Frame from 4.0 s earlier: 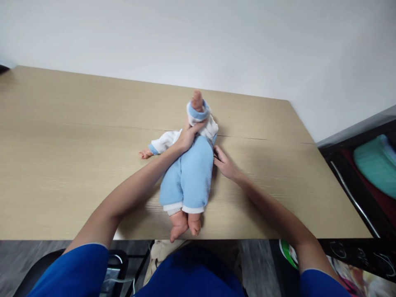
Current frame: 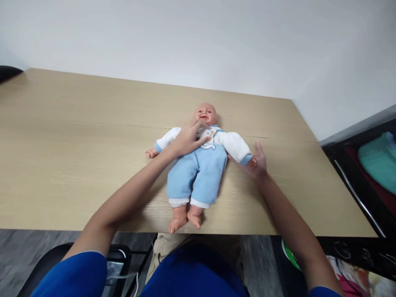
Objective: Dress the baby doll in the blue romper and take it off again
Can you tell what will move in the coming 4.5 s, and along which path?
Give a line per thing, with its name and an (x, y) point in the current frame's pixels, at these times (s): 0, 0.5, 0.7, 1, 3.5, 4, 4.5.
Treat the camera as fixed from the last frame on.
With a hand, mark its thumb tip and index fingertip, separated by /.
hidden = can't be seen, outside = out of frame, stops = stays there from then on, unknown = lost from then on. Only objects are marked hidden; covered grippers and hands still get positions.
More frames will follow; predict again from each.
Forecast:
baby doll in white clothes: (201, 157) (202, 159) (201, 157) (202, 158) outside outside outside
blue fleece romper: (197, 169) (199, 169) (199, 168) (199, 170) (236, 268) (230, 279) (223, 292)
left hand: (211, 138)/(209, 131) (175, 142)/(168, 141) (174, 148)/(164, 142) (169, 149)/(159, 141) (165, 261)/(175, 248) outside/(192, 286) outside
right hand: (255, 138)/(234, 141) (247, 140)/(235, 143) (237, 147)/(234, 143) (236, 149)/(238, 143) outside unknown

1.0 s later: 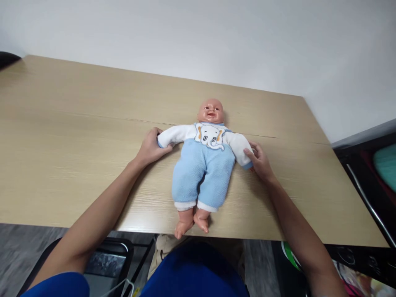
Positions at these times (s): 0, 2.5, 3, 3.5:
baby doll in white clothes: (207, 157) (184, 296) outside outside
blue fleece romper: (204, 169) (239, 271) (233, 282) (226, 295)
left hand: (173, 146)/(163, 138) (168, 260)/(177, 247) outside/(194, 287) outside
right hand: (244, 149)/(245, 143) outside unknown

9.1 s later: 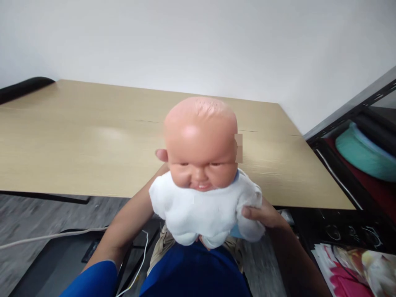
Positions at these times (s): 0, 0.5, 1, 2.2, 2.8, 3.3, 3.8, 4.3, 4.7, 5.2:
baby doll in white clothes: (201, 194) (201, 165) (202, 155) (200, 142) (200, 141) (201, 140) (200, 140) (202, 137) stops
blue fleece romper: (243, 233) (243, 233) (243, 233) (243, 233) (243, 233) (243, 233) (243, 233) (243, 233) (243, 233) (225, 218)
right hand: (244, 215)/(221, 180) (219, 147)/(216, 152) (221, 145)/(218, 147) (221, 153)/(227, 141) (222, 153)/(227, 141) (222, 153)/(227, 142) (222, 153)/(227, 141) (225, 148)/(233, 137) unknown

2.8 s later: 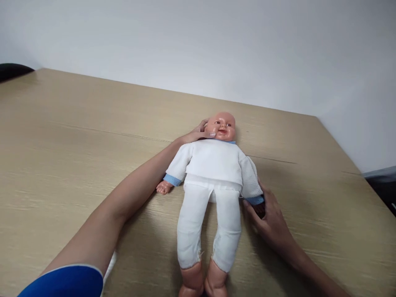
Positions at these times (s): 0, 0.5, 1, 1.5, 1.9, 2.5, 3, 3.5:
baby doll in white clothes: (213, 180) (214, 180) (213, 179) (219, 186) stops
left hand: (215, 136)/(215, 120) (215, 134)/(217, 122) (215, 133)/(217, 124) (212, 100)/(209, 112) unknown
right hand: (245, 201)/(253, 180) (245, 200)/(252, 180) (245, 200)/(253, 179) (251, 193)/(263, 173) unknown

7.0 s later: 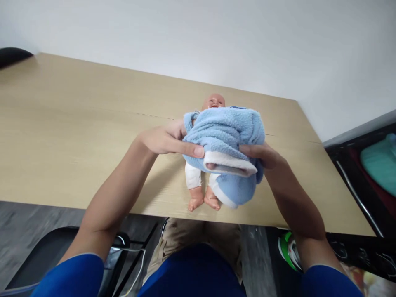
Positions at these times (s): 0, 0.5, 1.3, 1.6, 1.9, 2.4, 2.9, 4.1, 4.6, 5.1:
blue fleece romper: (226, 150) (224, 173) (209, 169) (209, 163) (207, 175) (200, 184) (201, 179) (210, 171) (212, 174) (214, 173)
right hand: (234, 152)/(215, 139) (223, 185)/(220, 167) (208, 166)/(210, 165) (210, 157)/(216, 159) (205, 176)/(220, 180) (200, 181)/(202, 173) (202, 181)/(198, 173) (221, 167)/(224, 159) (226, 178)/(220, 164) (229, 169)/(225, 174)

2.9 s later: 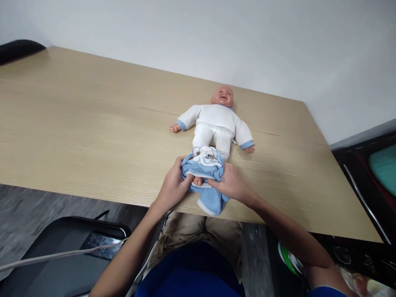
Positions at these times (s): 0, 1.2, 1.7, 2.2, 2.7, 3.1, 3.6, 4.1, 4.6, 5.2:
blue fleece romper: (205, 175) (214, 167) (216, 170) (218, 169) (218, 169) (218, 168) (219, 169) (221, 164) (222, 161) (222, 184)
left hand: (192, 172)/(191, 160) (207, 160)/(206, 138) (216, 171)/(220, 156) (219, 172)/(226, 165) (213, 180)/(216, 174) (225, 169)/(232, 165) (220, 173)/(224, 170) (214, 175)/(220, 170) (224, 164)/(225, 159) (216, 181)/(226, 166)
right hand: (206, 177)/(202, 169) (225, 164)/(228, 157) (231, 174)/(224, 161) (234, 166)/(229, 171) (231, 175)/(225, 170) (230, 185)/(217, 164) (233, 173)/(229, 175) (239, 180)/(230, 176) (234, 156)/(233, 153) (219, 191)/(225, 183)

